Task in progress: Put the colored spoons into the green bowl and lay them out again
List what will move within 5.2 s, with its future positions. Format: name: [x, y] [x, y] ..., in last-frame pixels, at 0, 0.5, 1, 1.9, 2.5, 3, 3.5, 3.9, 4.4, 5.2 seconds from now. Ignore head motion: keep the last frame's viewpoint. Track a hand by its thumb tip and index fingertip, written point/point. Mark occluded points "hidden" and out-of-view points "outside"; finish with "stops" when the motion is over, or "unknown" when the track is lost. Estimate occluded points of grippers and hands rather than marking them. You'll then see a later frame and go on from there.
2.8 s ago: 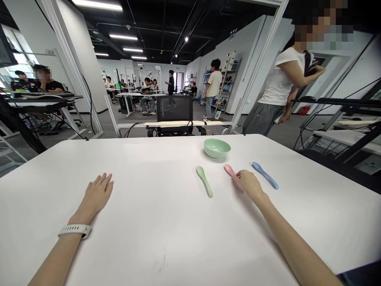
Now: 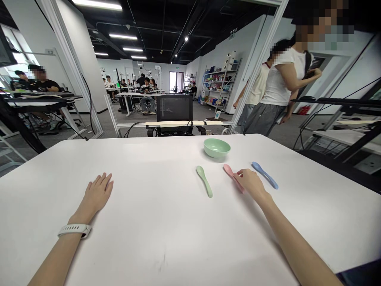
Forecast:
blue plastic spoon: [265, 175] [265, 175] [265, 175] [265, 175] [265, 175] [263, 170] [229, 145] [217, 149] [222, 150] [222, 150]
right hand: [233, 173]/[234, 180] [236, 174]/[236, 178] [238, 165]/[232, 162] [236, 170]/[231, 167] [258, 166]/[255, 163] [260, 167]/[258, 170] [231, 145]/[227, 147] [220, 146]/[217, 149] [238, 154]/[232, 151] [240, 165]/[234, 162]

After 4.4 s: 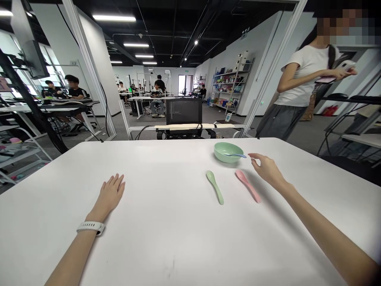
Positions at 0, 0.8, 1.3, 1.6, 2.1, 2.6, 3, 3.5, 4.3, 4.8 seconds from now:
blue plastic spoon: [236, 155] [236, 155] [236, 155] [230, 153] [221, 166] [246, 169] [267, 172] [272, 176] stops
green plastic spoon: [215, 187] [215, 187] [215, 187] [215, 187] [215, 187] [248, 186] [277, 186] [279, 187] stops
right hand: [251, 159]/[244, 156] [254, 171]/[247, 167] [233, 151]/[232, 152] [233, 152]/[230, 152] [216, 168]/[221, 170] unknown

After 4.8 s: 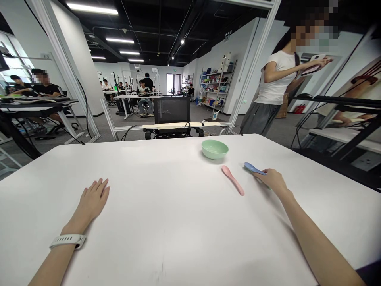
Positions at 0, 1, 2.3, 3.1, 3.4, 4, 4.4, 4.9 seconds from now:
blue plastic spoon: [255, 169] [256, 169] [198, 180] [199, 179] [199, 180] [200, 184] stops
right hand: [253, 173]/[257, 177] [253, 171]/[258, 172] [198, 184]/[195, 184] [201, 183]/[196, 182] [200, 181]/[197, 180] [255, 165]/[256, 165] [253, 170]/[257, 175] [253, 170]/[257, 176]

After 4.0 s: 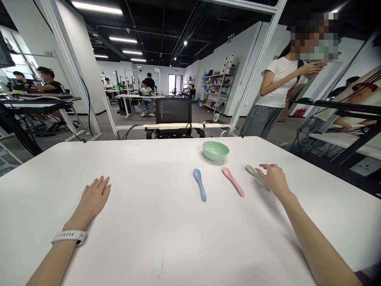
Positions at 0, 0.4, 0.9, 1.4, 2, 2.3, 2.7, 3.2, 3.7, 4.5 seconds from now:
right hand: [255, 167]/[256, 167] [253, 172]/[257, 177] [253, 172]/[256, 178] [252, 169]/[257, 178] [252, 170]/[257, 178] [252, 169]/[257, 177] [253, 170]/[257, 177] [255, 170]/[257, 177] [252, 169]/[258, 177] [211, 181]/[207, 172]

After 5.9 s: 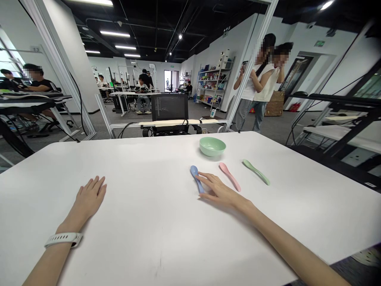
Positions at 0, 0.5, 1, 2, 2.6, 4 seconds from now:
right hand: [199, 194]/[193, 176] [232, 167]/[226, 165] [231, 168]/[226, 167] [231, 164]/[227, 160] [204, 184]/[202, 184] [203, 185]/[200, 185]

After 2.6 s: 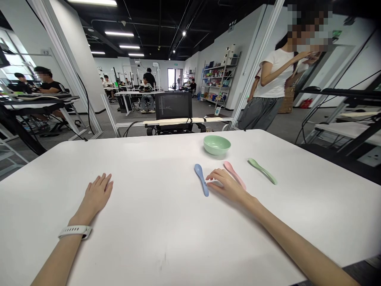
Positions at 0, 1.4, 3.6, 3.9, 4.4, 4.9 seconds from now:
blue plastic spoon: [202, 180] [202, 180] [207, 166] [220, 141] [219, 147] [222, 148]
right hand: [208, 183]/[206, 183] [207, 184]/[204, 184] [207, 170]/[203, 163] [222, 143]/[220, 138] [219, 145]/[217, 141] [237, 161]/[233, 155]

